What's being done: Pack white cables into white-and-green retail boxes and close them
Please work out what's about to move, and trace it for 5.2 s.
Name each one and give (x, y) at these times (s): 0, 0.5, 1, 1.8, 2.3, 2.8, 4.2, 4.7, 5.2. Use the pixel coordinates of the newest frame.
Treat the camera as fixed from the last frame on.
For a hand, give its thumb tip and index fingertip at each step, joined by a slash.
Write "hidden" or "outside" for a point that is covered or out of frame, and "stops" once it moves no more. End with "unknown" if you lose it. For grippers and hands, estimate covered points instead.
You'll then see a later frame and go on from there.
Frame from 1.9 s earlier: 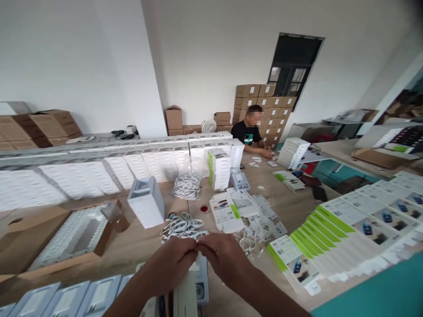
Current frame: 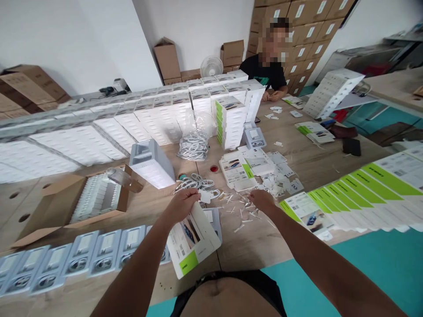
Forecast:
white-and-green retail box: (192, 240) (200, 235) (203, 219) (210, 230) (209, 206) (208, 201) (206, 198) (188, 224) (187, 224)
left hand: (201, 194)/(198, 204) (205, 189)/(204, 200) (199, 183)/(201, 192) (199, 198)/(205, 190) (196, 201)/(200, 187) unknown
right hand: (250, 197)/(251, 200) (215, 190)/(216, 191) (219, 183)/(220, 183) (222, 193)/(212, 194) (210, 192)/(207, 195) (214, 199)/(214, 188) (209, 178)/(216, 175) (205, 182)/(207, 171) (198, 206)/(207, 187)

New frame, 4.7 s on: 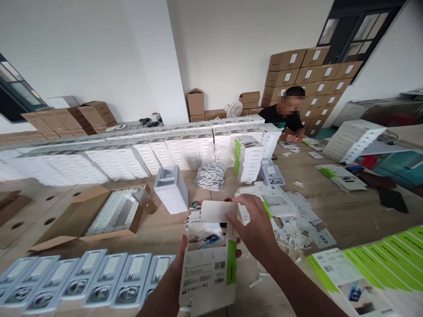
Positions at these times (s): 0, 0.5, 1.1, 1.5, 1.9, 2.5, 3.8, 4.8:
white-and-green retail box: (209, 258) (209, 258) (225, 248) (225, 247) (229, 244) (210, 302) (218, 292) (223, 290)
right hand: (228, 216)/(231, 204) (221, 239)/(231, 221) (241, 238)/(228, 232) (245, 235)/(236, 215) (252, 231)/(245, 207) (240, 228)/(236, 224) (243, 238)/(234, 239) (243, 237)/(234, 234)

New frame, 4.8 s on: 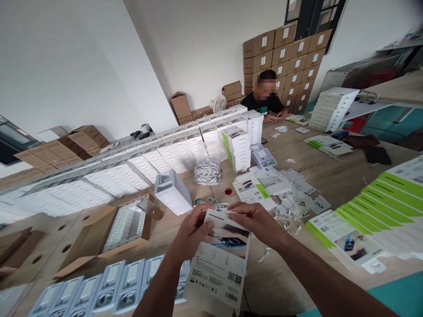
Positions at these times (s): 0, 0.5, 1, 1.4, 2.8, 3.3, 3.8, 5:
white-and-green retail box: (220, 260) (217, 258) (218, 259) (208, 292) outside outside (179, 308) (197, 263)
left hand: (212, 221)/(213, 211) (209, 223)/(211, 216) (207, 245)/(208, 226) (196, 285)/(198, 261) outside (174, 303)/(174, 295) (170, 287)/(176, 278) (180, 251)/(173, 234)
right hand: (231, 215)/(225, 215) (236, 226)/(222, 216) (226, 228)/(225, 233) (213, 261)/(212, 263) (197, 297)/(195, 301) (213, 269)/(211, 269) (240, 262)/(222, 239) (206, 239)/(209, 216)

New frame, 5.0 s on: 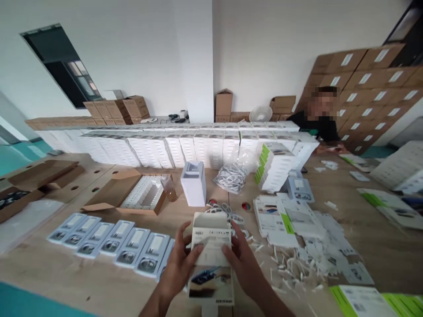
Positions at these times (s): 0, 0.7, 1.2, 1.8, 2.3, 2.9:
white-and-green retail box: (211, 264) (216, 255) (219, 248) (216, 283) (227, 279) (223, 293)
right hand: (227, 245)/(232, 223) (213, 198)/(211, 180) (233, 227)/(230, 222) (238, 244)/(241, 247) (246, 243)/(247, 247) (249, 257)/(245, 256)

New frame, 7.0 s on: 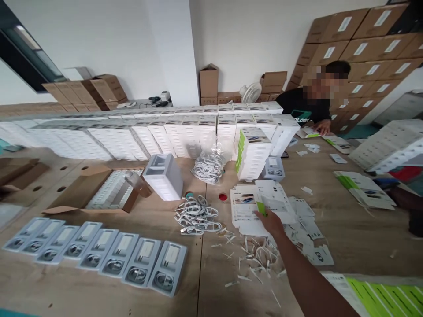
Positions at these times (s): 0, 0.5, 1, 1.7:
white-and-green retail box: (251, 210) (202, 259) (149, 294) outside
right hand: (257, 210)/(263, 210) (214, 262)/(213, 259) (187, 267)/(187, 249) (201, 282)/(201, 274)

